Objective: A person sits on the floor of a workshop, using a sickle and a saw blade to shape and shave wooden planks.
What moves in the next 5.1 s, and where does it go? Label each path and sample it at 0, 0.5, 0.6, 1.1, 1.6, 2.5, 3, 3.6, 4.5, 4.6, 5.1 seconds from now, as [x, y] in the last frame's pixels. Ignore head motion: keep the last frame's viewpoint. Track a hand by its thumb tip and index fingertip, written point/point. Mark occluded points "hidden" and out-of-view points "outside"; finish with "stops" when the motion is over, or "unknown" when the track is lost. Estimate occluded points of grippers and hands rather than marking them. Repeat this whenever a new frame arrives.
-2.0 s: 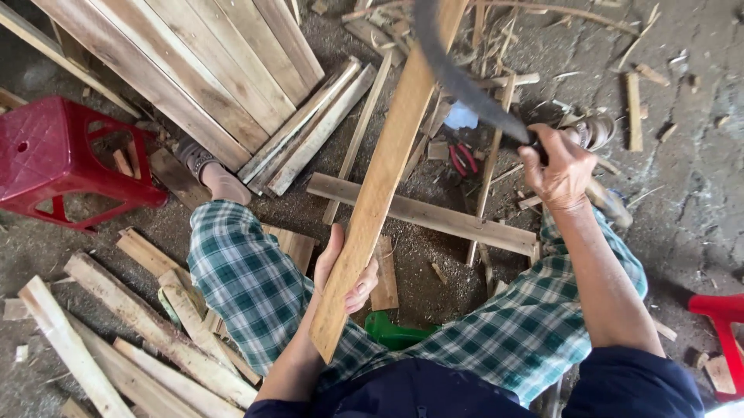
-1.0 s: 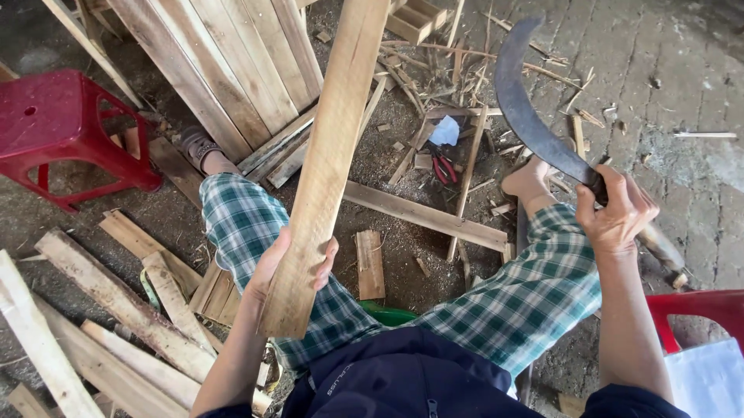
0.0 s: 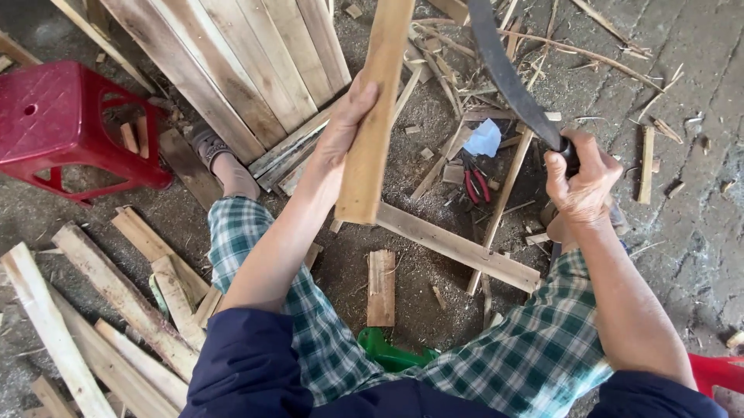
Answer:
long light wooden plank: [379, 93] [402, 86] [402, 92] [420, 105] [420, 110] [420, 118] [430, 121] [418, 134] [413, 142] [418, 135] [421, 139]
sickle with long handle: [544, 130] [489, 187] [476, 202] [470, 202] [488, 178] [491, 172] [479, 195] [468, 185] [490, 158] [484, 171] [510, 137]
left hand: [371, 86]/[387, 64] [391, 77]/[394, 53] [393, 77]/[398, 56] [409, 92]/[412, 69] [409, 97]/[412, 75] [413, 113]/[415, 94] [415, 126]/[422, 115] [393, 167]/[392, 175] [387, 170]/[403, 153] stops
right hand: [548, 145]/[561, 136] [506, 188]/[511, 178] [491, 200]/[499, 184] [488, 196]/[497, 182] [502, 193]/[507, 171] [500, 189]/[511, 170] [497, 199]/[504, 180] [484, 186]/[495, 175] [500, 171]/[511, 159] [496, 178]/[508, 165] [513, 160]/[525, 153]

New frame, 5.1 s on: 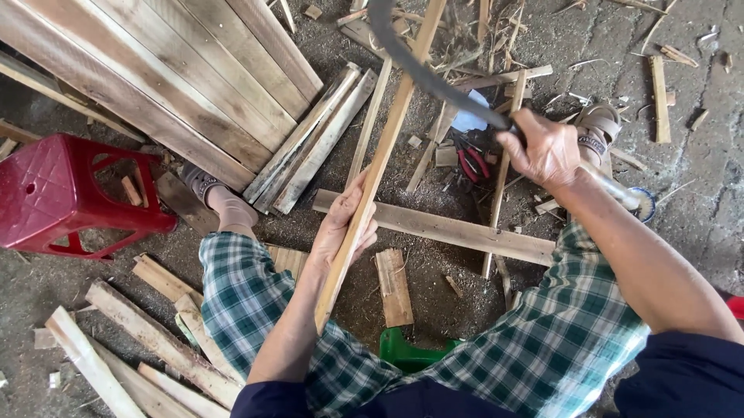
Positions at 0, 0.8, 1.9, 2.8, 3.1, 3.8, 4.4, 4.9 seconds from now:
long light wooden plank: [387, 145] [375, 153] [376, 149] [403, 219] [393, 221] [319, 174] [327, 194] [331, 191]
sickle with long handle: [488, 116] [483, 144] [463, 167] [478, 138] [478, 137] [416, 231] [434, 180] [448, 147]
left hand: [357, 190]/[374, 168] [351, 189]/[369, 176] [351, 191]/[369, 168] [396, 206]/[406, 215] [392, 196]/[399, 200] [310, 109]/[327, 94] [329, 124]/[338, 104] [336, 131]/[348, 117]
right hand: [495, 141]/[509, 129] [493, 158]/[508, 142] [475, 168]/[492, 156] [487, 146]/[507, 144] [488, 146]/[508, 143] [430, 227]/[437, 207] [449, 191]/[457, 173] [457, 164]/[474, 152]

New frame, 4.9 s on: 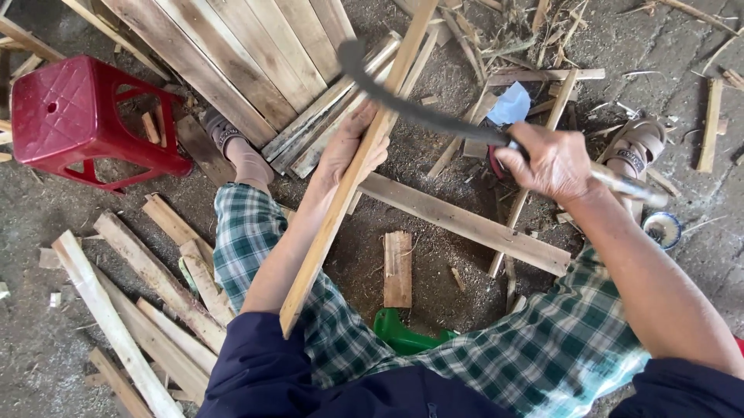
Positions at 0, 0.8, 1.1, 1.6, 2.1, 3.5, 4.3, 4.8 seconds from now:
long light wooden plank: [359, 163] [368, 158] [369, 161] [364, 167] [367, 165] [364, 170] [380, 178] [390, 184]
sickle with long handle: [488, 136] [504, 130] [509, 129] [513, 124] [511, 128] [509, 135] [556, 106] [574, 89]
left hand: [376, 100]/[390, 87] [378, 116]/[391, 96] [379, 118]/[390, 98] [376, 120]/[386, 100] [378, 123]/[389, 102] [375, 130]/[387, 105] [376, 167]/[400, 145] [379, 182]/[408, 159]
right hand: [495, 155]/[515, 145] [512, 142]/[537, 139] [518, 141]/[542, 140] [518, 135]/[544, 132] [521, 139]/[545, 136] [521, 141]/[545, 141] [561, 116]/[585, 122] [581, 104]/[600, 116]

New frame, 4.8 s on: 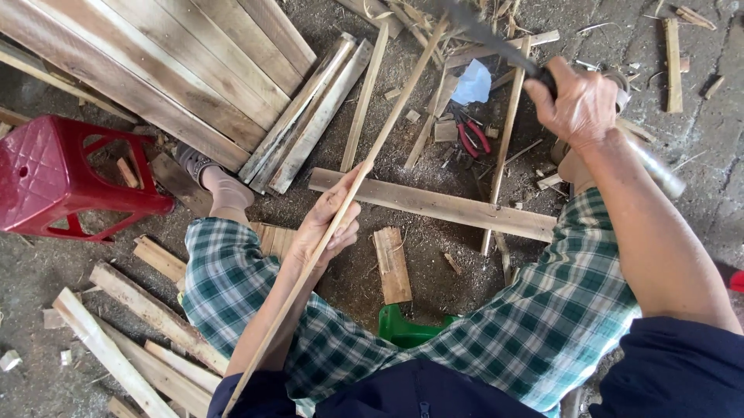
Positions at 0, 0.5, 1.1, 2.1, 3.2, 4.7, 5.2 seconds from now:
long light wooden plank: [352, 192] [364, 190] [320, 192] [329, 194] [334, 201] [352, 202] [330, 206]
sickle with long handle: [521, 62] [574, 50] [433, 156] [442, 138] [471, 97] [516, 96] [538, 67]
left hand: [340, 193]/[367, 163] [344, 203]/[369, 176] [330, 181]/[328, 190] [325, 187]/[342, 179] [334, 201]/[356, 167] [330, 222]/[362, 196] [324, 185]/[342, 159]
right hand: [530, 75]/[552, 83] [574, 55]/[591, 66] [447, 163]/[464, 146] [453, 145]/[475, 135] [473, 114]/[503, 115] [526, 94]/[554, 104] [545, 79]/[567, 87]

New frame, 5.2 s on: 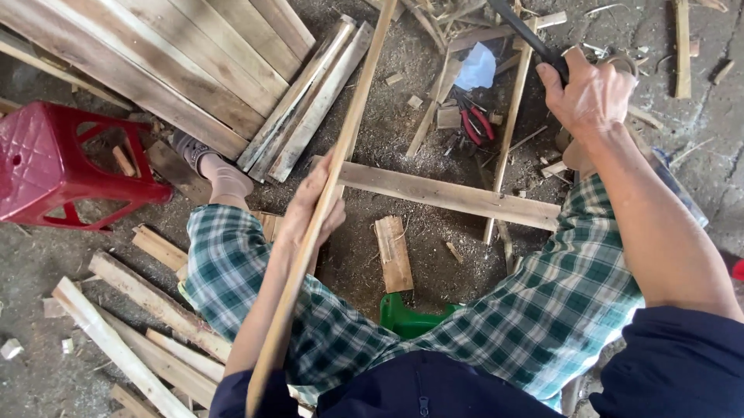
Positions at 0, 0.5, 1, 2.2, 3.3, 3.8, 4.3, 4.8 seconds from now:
long light wooden plank: [327, 195] [338, 181] [348, 162] [360, 166] [354, 165] [362, 168] stops
sickle with long handle: [542, 49] [529, 58] [462, 112] [454, 149] [456, 148] [464, 95] [462, 121] [470, 109]
left hand: [320, 174]/[338, 147] [312, 150]/[358, 134] [338, 144]/[371, 125] [353, 113]/[363, 110] [357, 123]/[363, 123] [363, 133]/[372, 109] [362, 134]/[378, 108] [365, 131]/[381, 111]
right hand: [549, 62]/[572, 70] [532, 69]/[558, 79] [469, 121]/[497, 121] [462, 160]/[485, 155] [464, 152]/[485, 139] [471, 135]/[493, 126] [468, 126]/[493, 123] [481, 118]/[506, 115]

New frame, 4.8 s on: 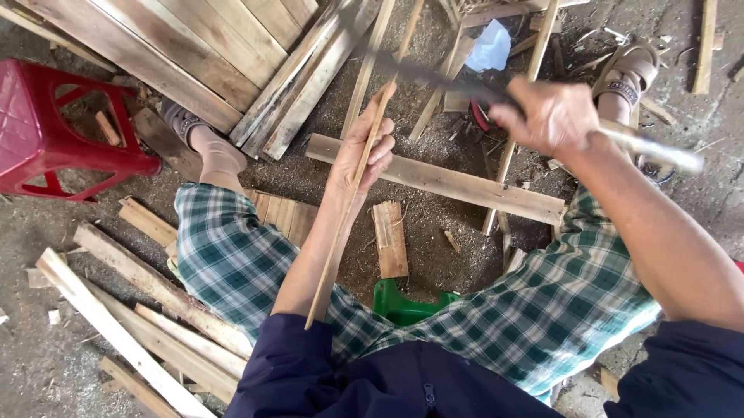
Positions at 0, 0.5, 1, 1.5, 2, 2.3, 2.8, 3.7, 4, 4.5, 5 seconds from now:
long light wooden plank: [369, 145] [360, 146] [368, 144] [372, 134] [376, 135] [376, 137] [381, 135] [346, 111] [321, 85] [334, 94] [282, 96]
sickle with long handle: [484, 93] [478, 101] [482, 99] [486, 90] [506, 65] [506, 61] [508, 71] [588, 18] [556, 27] [502, 83] [562, 125]
left hand: [371, 111]/[390, 89] [362, 111]/[374, 85] [369, 109]/[384, 88] [369, 107]/[387, 80] [376, 111]/[396, 83] [377, 115]/[397, 88] [379, 120]/[402, 91] [338, 99]/[315, 60] [317, 83]/[279, 44] [314, 73]/[277, 27] [247, 87]/[238, 80]
right hand: [496, 103]/[522, 102] [480, 115]/[506, 109] [487, 105]/[516, 103] [493, 99]/[522, 98] [505, 81]/[532, 84] [504, 82]/[533, 83] [520, 75]/[547, 79] [591, 37]/[605, 39] [569, 43]/[594, 50] [513, 85]/[549, 91] [556, 92]/[549, 78]

